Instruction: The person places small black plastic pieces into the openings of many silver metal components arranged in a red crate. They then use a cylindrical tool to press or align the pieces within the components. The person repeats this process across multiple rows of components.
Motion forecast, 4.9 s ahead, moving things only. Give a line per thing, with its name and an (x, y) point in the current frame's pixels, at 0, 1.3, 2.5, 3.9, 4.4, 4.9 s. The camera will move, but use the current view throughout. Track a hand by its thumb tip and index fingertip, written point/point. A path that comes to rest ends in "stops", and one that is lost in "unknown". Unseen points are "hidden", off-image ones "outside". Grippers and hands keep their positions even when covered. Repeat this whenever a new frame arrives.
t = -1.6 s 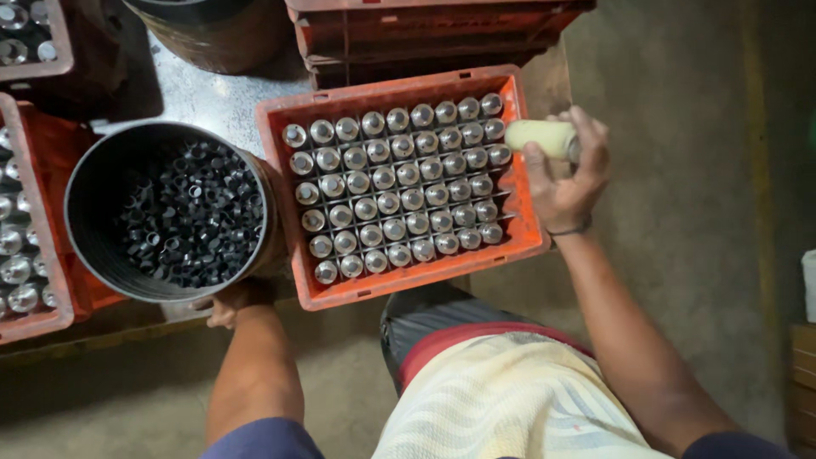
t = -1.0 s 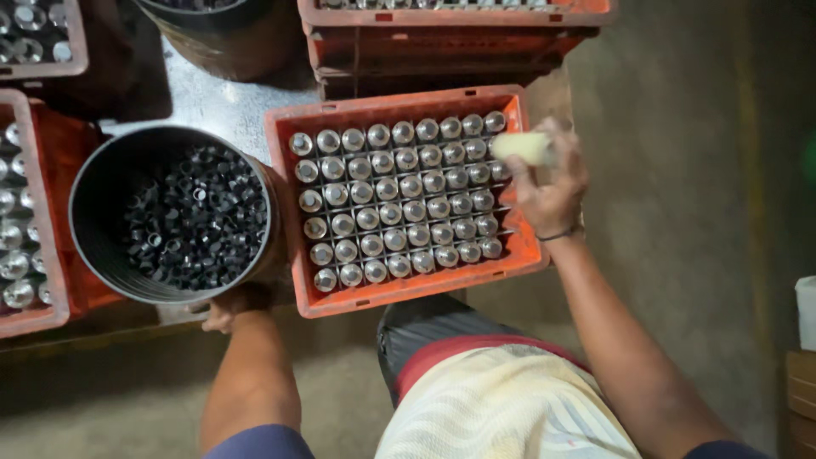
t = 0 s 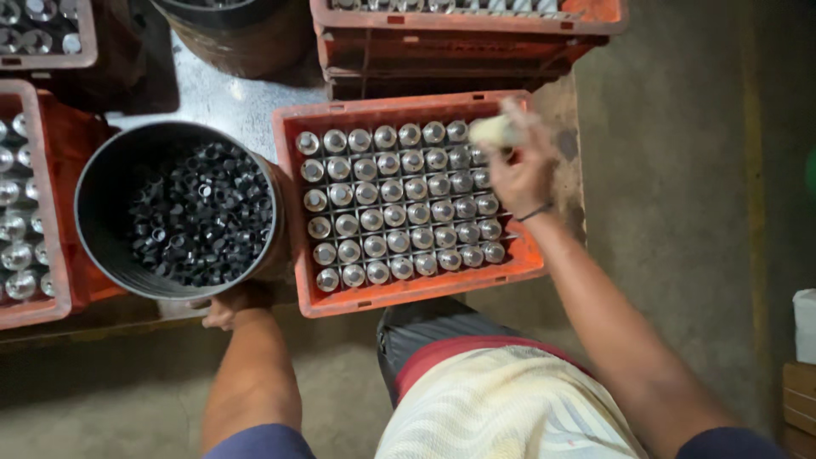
cream cylindrical tool: (497, 133) (505, 104) (417, 119) (472, 174) (464, 204) (480, 235)
left hand: (190, 294)/(215, 303) (185, 295)/(213, 303) (190, 299)/(221, 306) (194, 297)/(215, 310) (206, 286)/(212, 305) (189, 303)/(216, 311)
right hand: (483, 146)/(506, 110) (494, 112)/(514, 68) (410, 124)/(429, 75) (453, 193)/(482, 160) (459, 217)/(479, 182) (460, 248)/(479, 221)

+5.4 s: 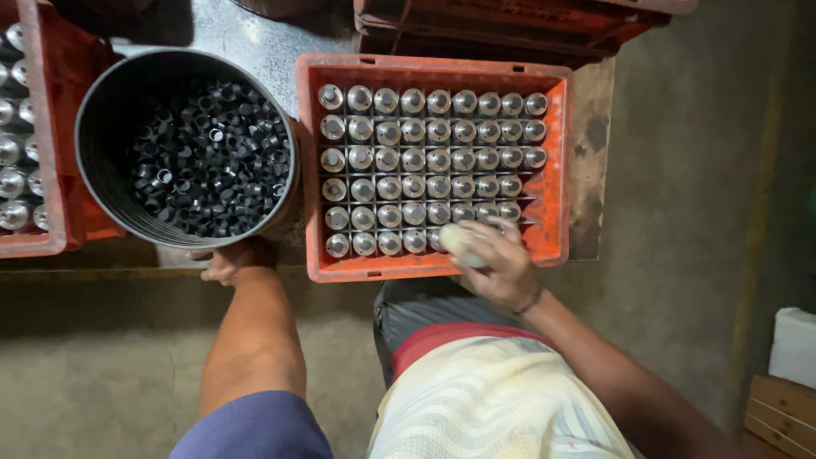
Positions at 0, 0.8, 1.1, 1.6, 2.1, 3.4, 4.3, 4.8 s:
cream cylindrical tool: (463, 246) (437, 227) (415, 222) (398, 229) (429, 180) (431, 84) (333, 76) (366, 91)
right hand: (458, 264)/(466, 240) (423, 241)/(441, 218) (404, 236)/(416, 206) (394, 248)/(398, 220) (423, 191)/(435, 154) (419, 98)/(441, 53) (334, 87)/(331, 29) (354, 112)/(362, 61)

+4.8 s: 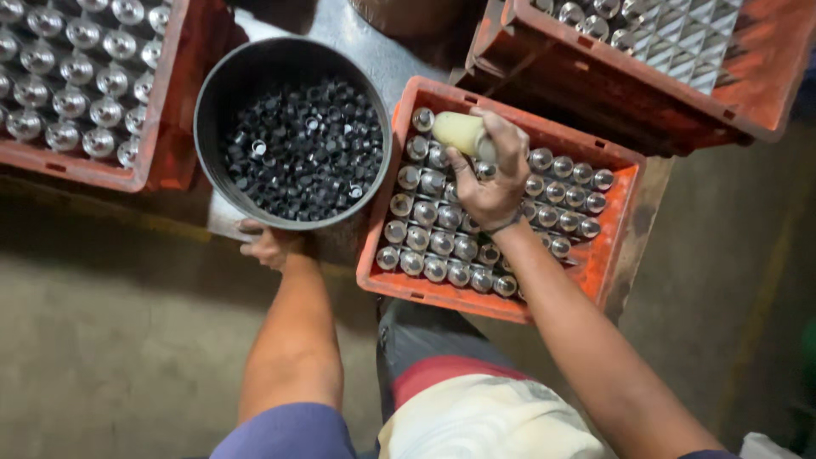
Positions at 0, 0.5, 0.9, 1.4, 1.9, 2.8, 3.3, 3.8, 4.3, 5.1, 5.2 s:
cream cylindrical tool: (464, 134) (446, 167) (427, 205) (451, 215) (436, 248) (452, 287) (497, 277) (490, 241) (535, 281) (277, 151) (280, 150)
left hand: (237, 224)/(255, 242) (238, 222)/(256, 240) (235, 226)/(252, 243) (238, 222)/(254, 239) (238, 221)/(253, 240) (238, 222)/(253, 241) (239, 223)/(256, 241) (243, 226)/(259, 247) (322, 255)/(317, 244) (287, 169)/(263, 134) (280, 168)/(260, 137)
right hand: (444, 148)/(473, 108) (431, 186)/(455, 153) (420, 219)/(435, 194) (437, 232)/(459, 206) (435, 260)/(453, 237) (450, 301)/(458, 286) (481, 288)/(509, 268) (473, 253)/(498, 221) (532, 280)/(538, 232) (554, 286)/(556, 278) (548, 292)/(552, 286)

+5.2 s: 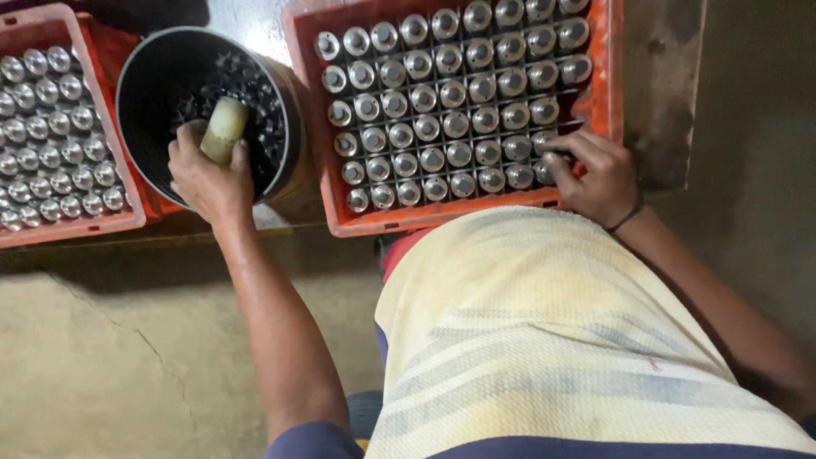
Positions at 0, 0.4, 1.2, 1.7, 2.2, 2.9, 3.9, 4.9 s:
cream cylindrical tool: (223, 131) (242, 158) stops
silver metal cylinder: (455, 124) (455, 124) (447, 132) (457, 144) stops
silver metal cylinder: (485, 120) (485, 120) (518, 125) (498, 141) (489, 138) stops
silver metal cylinder: (459, 153) (459, 153) (459, 153) (458, 156) (458, 161) (446, 176) (468, 176) (468, 176)
silver metal cylinder: (487, 152) (487, 152) (487, 152) (487, 152) (488, 158) (513, 160) (495, 175) (495, 175)
silver metal cylinder: (463, 184) (463, 184) (463, 184) (463, 184) (463, 184) (463, 184) (463, 194) (469, 204)
silver metal cylinder: (492, 180) (492, 180) (492, 180) (492, 180) (492, 180) (492, 180) (493, 187) (505, 195)
left hand: (238, 147)/(201, 128) (391, 131)/(377, 119) (424, 122)/(421, 113) (463, 151)/(439, 114) (463, 154)/(451, 132) (426, 161)/(427, 152) (466, 186)/(449, 168) (470, 203)/(466, 183)
right hand: (547, 155)/(549, 146) (511, 144)/(523, 128) (533, 112)/(528, 91) (495, 150)/(503, 119) (493, 158)/(503, 136) (519, 154)/(523, 139) (494, 195)/(510, 171) (493, 205)/(493, 175)

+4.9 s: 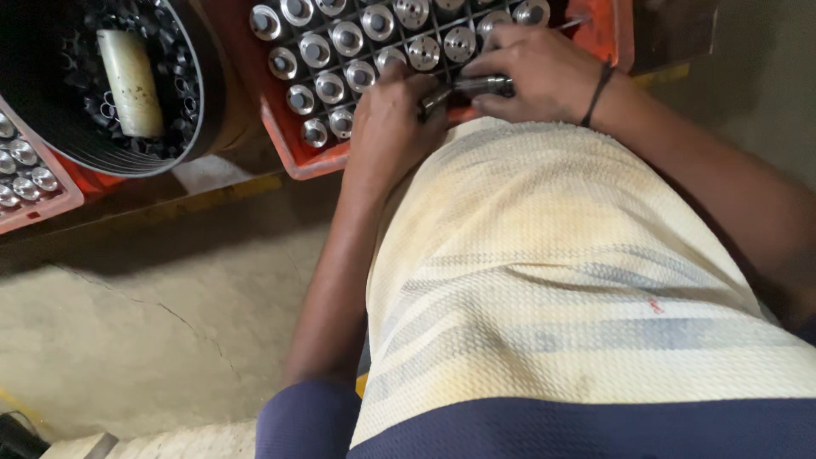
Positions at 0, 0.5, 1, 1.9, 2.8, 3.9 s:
silver metal cylinder: (433, 101) (437, 93) (420, 86) stops
silver metal cylinder: (485, 87) (474, 89) (457, 77) stops
silver metal cylinder: hidden hidden hidden outside (402, 24) outside
silver metal cylinder: hidden hidden hidden outside (460, 4) outside
left hand: (446, 108)/(438, 83) (465, 81)/(426, 91) outside outside (419, 52)/(388, 5) outside

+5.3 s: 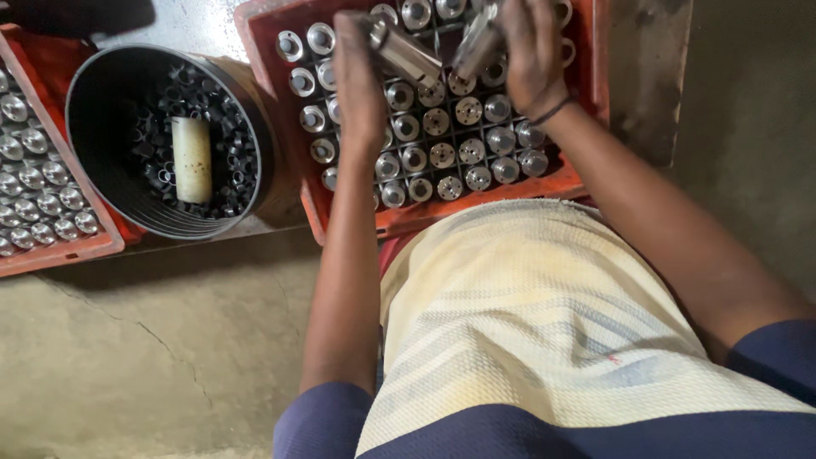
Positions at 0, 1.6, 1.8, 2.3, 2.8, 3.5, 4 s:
silver metal cylinder: hidden hidden (361, 23) (325, 20) (376, 42) (355, 12) (355, 12)
silver metal cylinder: hidden hidden (397, 13) (419, 8) (452, 52) (386, 8) (386, 8)
left hand: (400, 32)/(379, 29) (426, 33)/outside (369, 28)/(347, 19) (362, 29)/(359, 15) (374, 60)/(369, 15) (387, 59)/(371, 41) (366, 55)/(361, 53)
right hand: (492, 21)/(483, 19) (451, 22)/outside (416, 24)/outside (414, 11)/outside (433, 56)/(430, 19) (424, 52)/(419, 10) (419, 50)/(433, 40)

